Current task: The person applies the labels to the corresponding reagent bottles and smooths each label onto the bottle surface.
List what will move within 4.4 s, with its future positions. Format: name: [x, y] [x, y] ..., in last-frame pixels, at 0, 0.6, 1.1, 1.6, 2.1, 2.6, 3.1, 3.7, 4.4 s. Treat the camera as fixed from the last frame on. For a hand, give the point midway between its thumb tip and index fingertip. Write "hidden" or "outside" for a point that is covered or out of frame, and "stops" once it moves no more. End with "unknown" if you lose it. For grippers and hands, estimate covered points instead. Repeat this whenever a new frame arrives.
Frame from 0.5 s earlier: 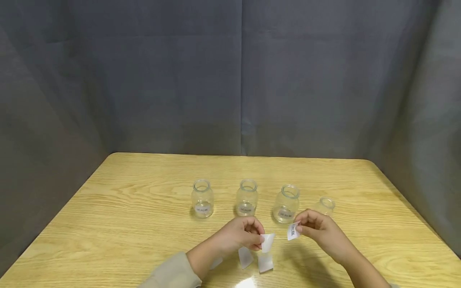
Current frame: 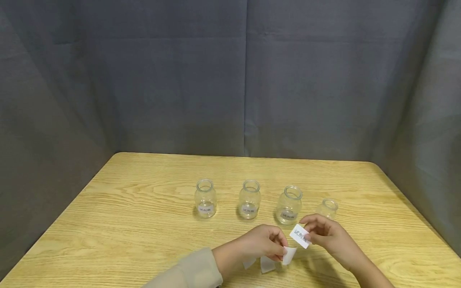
white printed label: [300, 235] [313, 238] [318, 237] [330, 233] [330, 228] [330, 226] [329, 223] [329, 225] [329, 230]
white label backing paper: [289, 255] [293, 264] stops
left hand: [284, 245] [299, 241] [307, 228] [319, 226] [319, 222] [317, 219] stops
right hand: [299, 225] [310, 228] [316, 226] [329, 227] [329, 223] stops

